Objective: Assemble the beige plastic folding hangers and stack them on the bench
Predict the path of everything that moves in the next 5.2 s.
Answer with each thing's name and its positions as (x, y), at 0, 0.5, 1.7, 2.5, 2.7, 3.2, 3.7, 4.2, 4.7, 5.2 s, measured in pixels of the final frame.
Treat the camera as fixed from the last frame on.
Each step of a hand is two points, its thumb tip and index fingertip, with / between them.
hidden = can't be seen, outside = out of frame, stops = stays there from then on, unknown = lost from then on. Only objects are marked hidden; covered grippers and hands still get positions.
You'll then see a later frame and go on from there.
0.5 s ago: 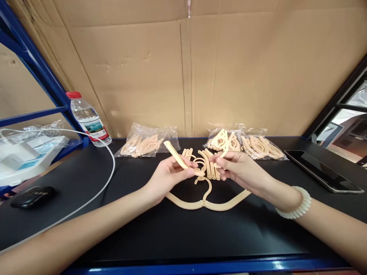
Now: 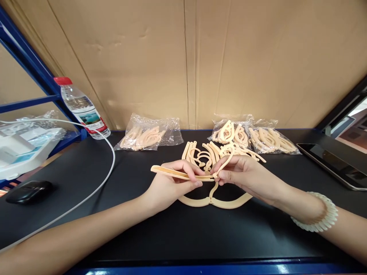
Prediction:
beige plastic hanger arm: (181, 176) (181, 181) (179, 185) (174, 174) (174, 174) (176, 174) (173, 172) (171, 175) (174, 177) (172, 173)
beige plastic hanger hook: (227, 159) (227, 159) (225, 161) (227, 158) (228, 160) (221, 162) (217, 158) (220, 163) (213, 161) (209, 156)
left hand: (203, 184)/(195, 185) (205, 185)/(198, 191) (205, 187)/(198, 196) (206, 184)/(190, 185) (204, 182)/(188, 184) (212, 187)/(204, 181) (205, 181)/(193, 182) (206, 182)/(187, 185) (209, 185)/(207, 182) (204, 177)/(205, 175)
right hand: (216, 175)/(215, 173) (216, 177)/(217, 177) (215, 180)/(217, 180) (212, 179)/(212, 176) (210, 183)/(213, 178) (209, 181)/(208, 177) (229, 150)/(225, 148) (227, 153)/(222, 149) (229, 156)/(211, 145) (222, 159)/(240, 169)

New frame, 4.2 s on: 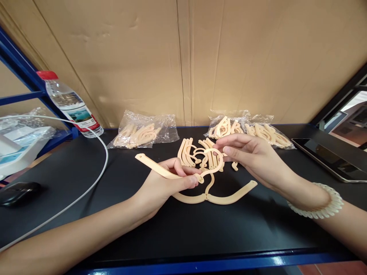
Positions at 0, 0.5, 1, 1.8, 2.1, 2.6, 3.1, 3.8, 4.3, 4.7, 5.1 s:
beige plastic hanger arm: (165, 173) (168, 175) (166, 171) (162, 170) (161, 171) (162, 173) (165, 172) (162, 173) (165, 175) (163, 169) (182, 179)
beige plastic hanger hook: (216, 160) (209, 158) (204, 153) (200, 151) (198, 149) (199, 151) (201, 154) (204, 159) (200, 158) (202, 150) (214, 153)
beige plastic hanger arm: hidden hidden (219, 156) (221, 135) (215, 137) (216, 149) (227, 152) (232, 155) (228, 149) (230, 168) (240, 175)
left hand: (201, 179)/(182, 182) (204, 182)/(203, 179) (199, 175)/(200, 172) (196, 172)/(196, 169) (195, 173)/(195, 170) (200, 181)/(198, 175) (200, 182)/(195, 179) (202, 187)/(198, 185) (204, 183)/(197, 184) (197, 174)/(193, 175) (181, 176)/(180, 169)
right hand: (222, 150)/(217, 145) (224, 153)/(206, 141) (218, 156)/(236, 165) (226, 141)/(232, 150) (220, 147)/(229, 161) (209, 168)/(209, 167) (207, 180)/(208, 169) (205, 188)/(209, 178) (203, 180)/(210, 174) (237, 164)/(234, 164) (251, 168)/(245, 167)

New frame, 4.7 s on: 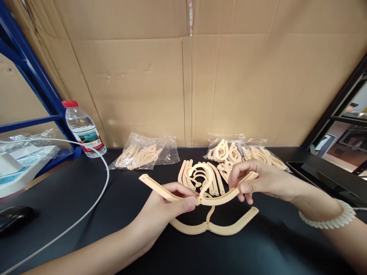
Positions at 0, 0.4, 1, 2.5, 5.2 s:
beige plastic hanger arm: (166, 194) (184, 205) (184, 218) (184, 224) (187, 227)
beige plastic hanger hook: (204, 175) (214, 178) (209, 192) (208, 204) (212, 205)
beige plastic hanger arm: (231, 195) (241, 201) (235, 217) (236, 224) (244, 227)
left hand: (200, 200)/(195, 201) (185, 202)/(183, 195) (180, 218)/(179, 218) (183, 223)/(185, 225) (186, 205)/(190, 206)
right hand: (237, 190)/(235, 189) (250, 195)/(245, 193) (251, 216)/(238, 216) (243, 225)/(236, 222) unknown

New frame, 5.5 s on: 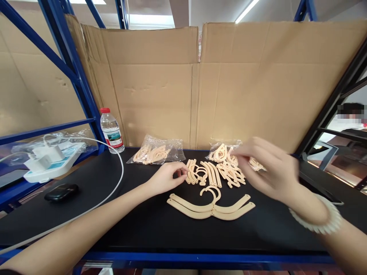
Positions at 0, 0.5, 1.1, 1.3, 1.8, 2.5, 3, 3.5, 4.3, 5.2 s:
beige plastic hanger hook: hidden hidden (203, 174) (203, 174) (203, 174) (203, 174) (203, 174) (215, 160) (208, 155) (216, 160)
left hand: (188, 176)/(189, 175) (189, 171)/(187, 166) (183, 172)/(190, 169) (183, 174)/(191, 172) (188, 177)/(197, 178) (185, 176)/(191, 178) (186, 178)/(194, 176) (186, 177)/(193, 180) (192, 175)/(199, 173) (195, 173)/(191, 170)
right hand: (229, 160)/(221, 158) (205, 177)/(200, 177) (215, 169)/(211, 173) (221, 166)/(218, 170) (209, 182)/(201, 180) (207, 179)/(203, 180) (203, 180)/(202, 184) (214, 162)/(212, 162) (213, 162)/(215, 158) (209, 172)/(212, 172)

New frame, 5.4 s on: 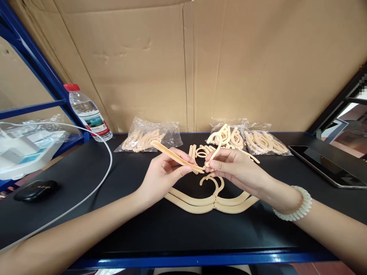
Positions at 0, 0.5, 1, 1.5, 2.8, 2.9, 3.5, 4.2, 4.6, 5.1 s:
beige plastic hanger arm: (176, 157) (174, 161) (172, 169) (174, 168) (177, 164) (177, 165) (177, 160) (170, 159) (166, 157) (167, 157)
beige plastic hanger hook: (217, 148) (216, 151) (216, 155) (217, 154) (199, 155) (198, 155) (192, 154) (204, 154) (197, 148) (198, 147)
left hand: (193, 168)/(190, 164) (194, 170)/(189, 166) (196, 174)/(189, 173) (198, 177)/(189, 175) (200, 176)/(190, 172) (201, 177)/(193, 174) (191, 159)/(192, 169) (195, 168)/(192, 168) (193, 161)/(189, 162) (192, 162)/(189, 163)
right hand: (207, 163)/(208, 162) (205, 169)/(205, 168) (203, 171)/(205, 169) (203, 173)/(208, 172) (204, 166)/(204, 166) (204, 166)/(205, 167) (214, 152)/(215, 156) (223, 159)/(221, 162) (218, 158)/(206, 148) (221, 159)/(229, 166)

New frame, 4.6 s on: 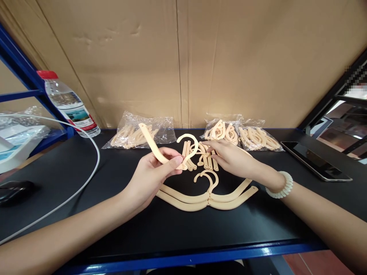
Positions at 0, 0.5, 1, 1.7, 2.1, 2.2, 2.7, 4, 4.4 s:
beige plastic hanger arm: (214, 159) (214, 156) (214, 153) (212, 142) (210, 149) (211, 145) (222, 150) (213, 150) (213, 148)
left hand: (186, 158)/(182, 159) (186, 159)/(182, 160) (187, 159)/(183, 160) (186, 159)/(182, 160) (182, 157)/(178, 157) (182, 156)/(178, 157) (186, 162)/(179, 160) (186, 165)/(189, 158) (186, 164)/(188, 156)
right hand: (213, 154)/(200, 144) (215, 156)/(224, 162) (218, 157)/(223, 162) (217, 145)/(224, 155) (214, 148)/(208, 144) (215, 145)/(211, 143) (227, 124)/(224, 135) (199, 165)/(207, 157) (201, 158)/(202, 158)

